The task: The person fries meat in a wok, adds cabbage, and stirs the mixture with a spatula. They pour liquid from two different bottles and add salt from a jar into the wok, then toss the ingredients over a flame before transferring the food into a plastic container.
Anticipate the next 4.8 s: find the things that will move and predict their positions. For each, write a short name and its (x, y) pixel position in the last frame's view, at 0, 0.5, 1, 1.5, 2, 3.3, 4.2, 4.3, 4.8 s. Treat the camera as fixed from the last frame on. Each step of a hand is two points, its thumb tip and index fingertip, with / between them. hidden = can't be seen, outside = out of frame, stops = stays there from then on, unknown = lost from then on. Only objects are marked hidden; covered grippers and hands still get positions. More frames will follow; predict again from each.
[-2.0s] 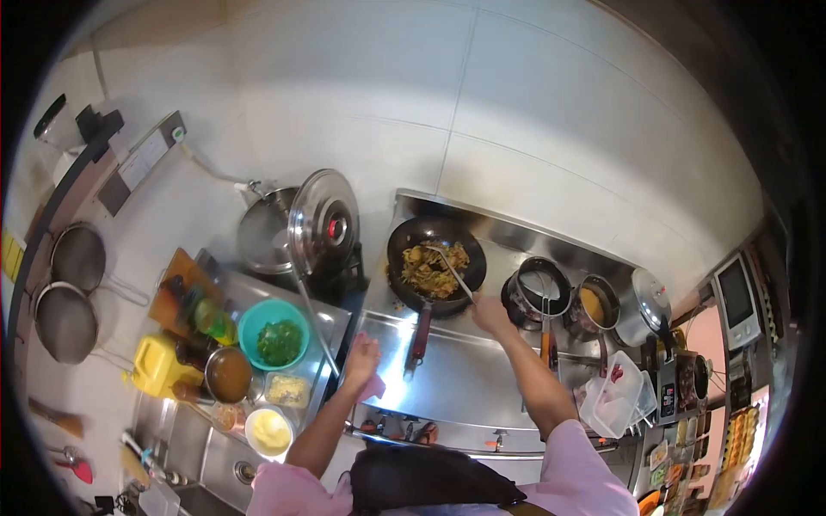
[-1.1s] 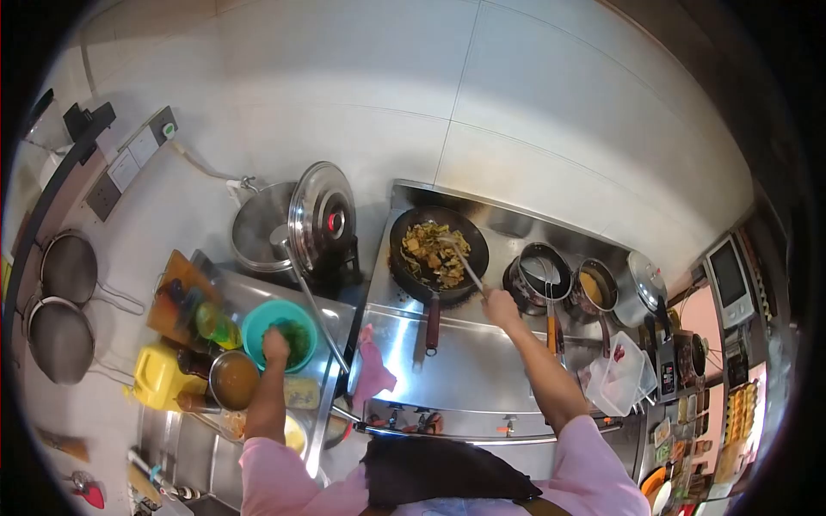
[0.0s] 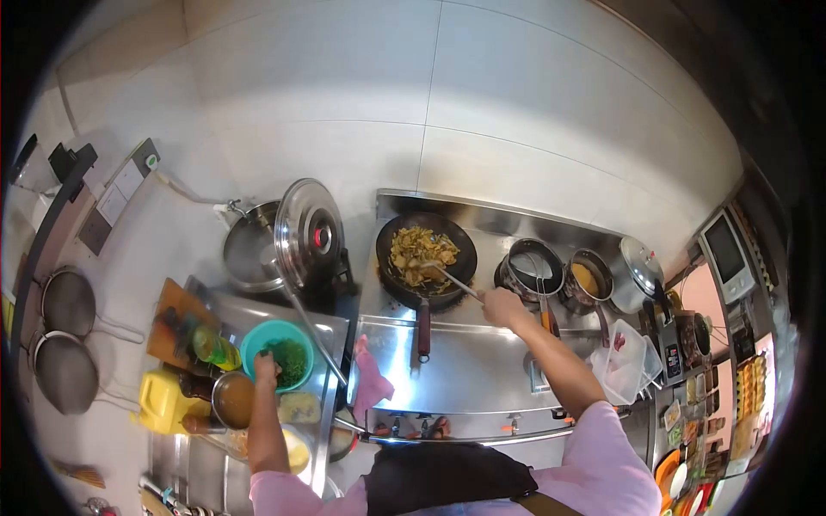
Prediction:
long metal spatula: (454, 279) (475, 265) (503, 255) (452, 233) (484, 285) (469, 286) (474, 267) (472, 271) (455, 254)
handful of chopped green vegetables: (265, 353) (331, 292) (442, 251) (442, 251) hidden hidden hidden hidden hidden
left hand: (269, 350)/(268, 350) (331, 286)/(331, 283) (425, 231)/(425, 230) (400, 294)/(402, 303) (444, 307)/(438, 314) (442, 328)/(435, 341) (429, 345)/(422, 343) stops
right hand: (485, 306)/(479, 299) (495, 296)/(492, 297) (524, 263)/(525, 268) (477, 248)/(479, 251) (530, 303)/(526, 301) (513, 317)/(510, 311) (511, 270)/(501, 263) (506, 269)/(499, 262) (493, 262)/(498, 266)

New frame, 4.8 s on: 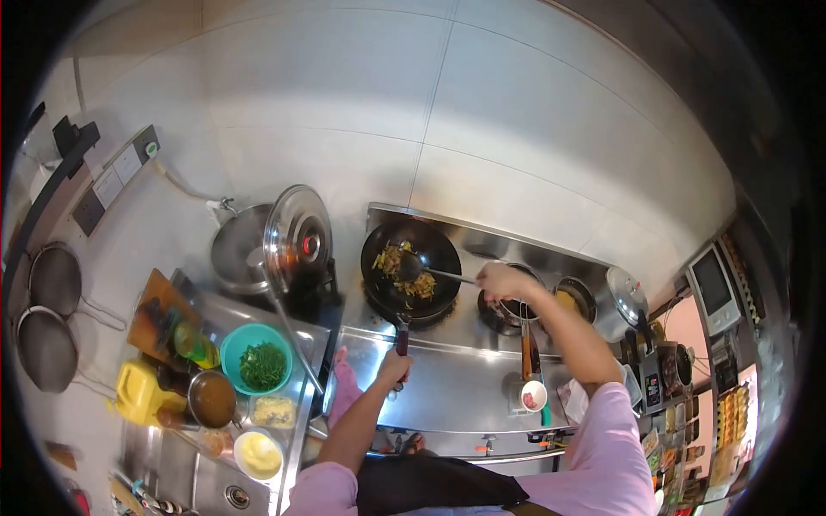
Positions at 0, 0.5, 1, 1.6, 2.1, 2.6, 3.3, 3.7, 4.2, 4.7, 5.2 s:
black wok with a dark red handle: (410, 268) (411, 270) (413, 271) (417, 273) (420, 275) (417, 278) (415, 285) (414, 276) (411, 267) stops
long metal spatula: (441, 273) (443, 269) (444, 262) (460, 308) (463, 314) (446, 310) (460, 325) (472, 305) (439, 280) (438, 275) (445, 274)
left hand: (413, 361)/(407, 359) (414, 355)/(409, 356) (410, 352)/(404, 352) (424, 336)/(415, 342) (420, 363)/(411, 374) (424, 355)/(418, 366) (422, 366)/(417, 373) (418, 358)/(412, 362) (413, 353)/(409, 352) stops
right hand: (478, 284)/(482, 289) (475, 283)/(479, 285) (476, 273)/(480, 275) (506, 332)/(504, 330) (507, 348)/(504, 342) (490, 347)/(489, 342) (504, 357)/(503, 351) (519, 330)/(515, 323) (474, 296)/(473, 299) (470, 278)/(472, 280) (476, 270)/(476, 275)

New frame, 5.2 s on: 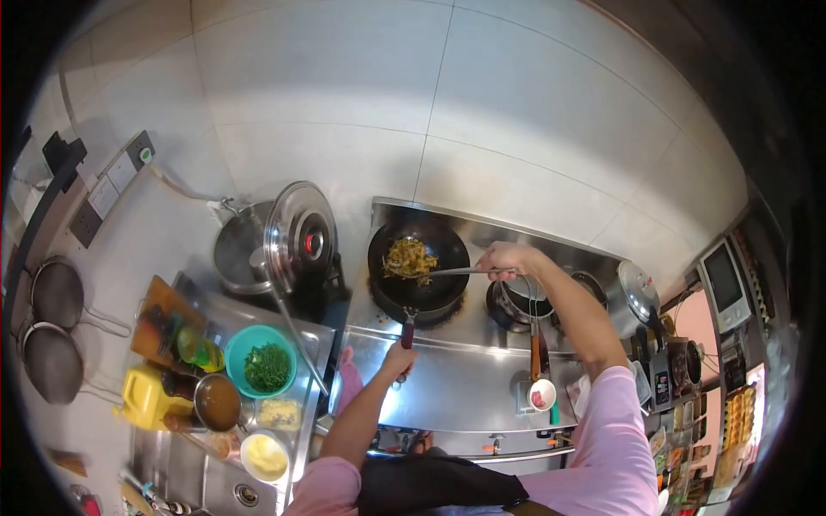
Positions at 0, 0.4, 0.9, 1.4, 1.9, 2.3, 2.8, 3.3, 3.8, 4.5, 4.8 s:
long metal spatula: (452, 271) (449, 271) (454, 256) (470, 305) (469, 293) (460, 294) (464, 295) (444, 307) (447, 319) stops
left hand: (417, 355)/(411, 352) (417, 353)/(411, 351) (417, 354)/(411, 351) (424, 342)/(417, 348) (428, 350)/(421, 354) (433, 357)/(426, 360) (433, 347)/(427, 350) (405, 447)/(401, 445) (394, 450)/(392, 446) (491, 505)/(493, 498) (528, 496)/(523, 488)
right hand: (483, 270)/(484, 275) (480, 286)/(481, 287) (485, 268)/(489, 268) (512, 335)/(510, 326) (500, 357)/(502, 339) (486, 364)/(489, 348) (480, 333)/(481, 316) (471, 347)/(475, 326) outside outside (643, 488)/(640, 485)

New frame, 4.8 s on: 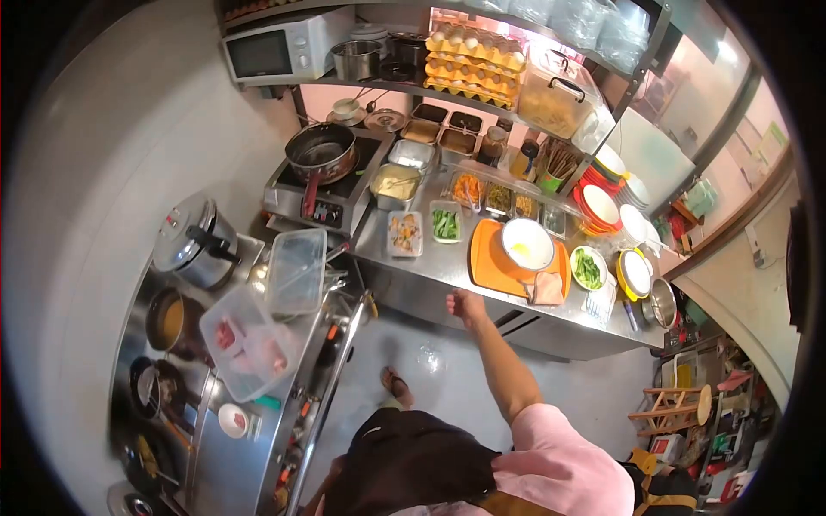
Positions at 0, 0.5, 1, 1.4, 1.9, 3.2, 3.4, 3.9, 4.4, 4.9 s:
long metal spatula: (165, 477) (165, 477) (165, 477) (165, 477) (165, 477) (119, 473) (126, 465) (115, 454) (114, 465) (155, 481)
small clear rectangular food container: (445, 222) (446, 222) (426, 319) (287, 468) (220, 496) stops
left hand: (357, 459)/(353, 452) (354, 436)/(354, 435) (391, 484)/(392, 485) outside outside (182, 497)/(185, 497) (179, 500)/(181, 501) (181, 502)/(183, 505) (181, 506)/(183, 508) outside
right hand: (458, 290)/(452, 290) (450, 235)/(446, 239) (449, 328)/(447, 324) (298, 457)/(298, 455) (235, 487)/(237, 482) (113, 457)/(115, 458) (126, 455)/(130, 455) (116, 443)/(119, 440) (110, 449)/(111, 445) (164, 476)/(168, 471)

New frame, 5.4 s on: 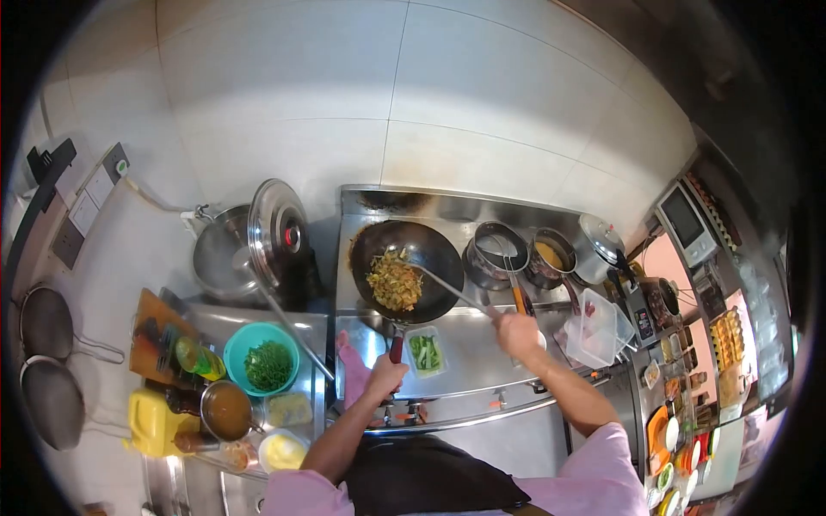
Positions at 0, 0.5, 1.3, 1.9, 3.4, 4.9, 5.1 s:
black wok with a dark red handle: (407, 271) (418, 291) (412, 301) (409, 303) (374, 276) stops
long metal spatula: (449, 288) (463, 310) (456, 342) (487, 335) (451, 329) (449, 381) (448, 380)
left hand: (408, 367)/(400, 369) (386, 393)/(380, 392) (379, 401)/(375, 400) (378, 400)/(375, 399) (368, 373)/(368, 376) stops
right hand: (499, 327)/(494, 314) (511, 318)/(508, 320) (495, 369)/(491, 365) (537, 370)/(530, 367) (470, 310)/(471, 306) (469, 438)/(471, 420) (475, 433)/(474, 414)

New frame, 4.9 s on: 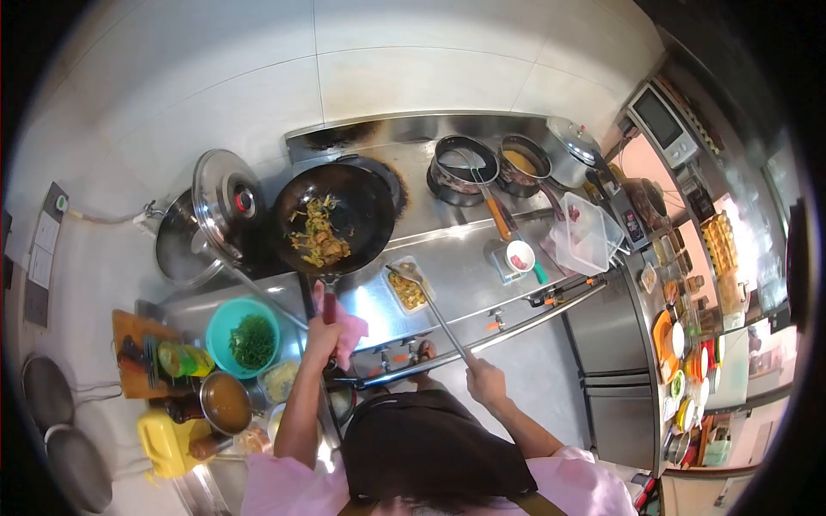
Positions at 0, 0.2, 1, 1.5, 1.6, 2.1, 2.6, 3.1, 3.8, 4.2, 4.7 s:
long metal spatula: (436, 313) (435, 312) (443, 307) (448, 308) (449, 310) (456, 321) (448, 290) (397, 244) (408, 233) (379, 240) (403, 240)
left hand: (343, 325)/(341, 324) (342, 326)/(343, 326) (344, 324)/(341, 323) (343, 325)/(341, 325) (343, 325)/(342, 324) (348, 324)/(344, 328) (352, 330)/(354, 331) (358, 336)/(357, 332) (361, 337)/(358, 330) (358, 335)/(354, 331) (360, 333)/(353, 337)
right hand: (470, 371)/(469, 351) (476, 365)/(471, 344) (491, 349)/(485, 332) (492, 355)/(486, 336) (491, 362)/(486, 344) (488, 380)/(487, 362) (487, 365)/(478, 352) (456, 288)/(449, 271) (461, 232)/(460, 231) (428, 253)/(424, 251) (457, 260)/(452, 258)

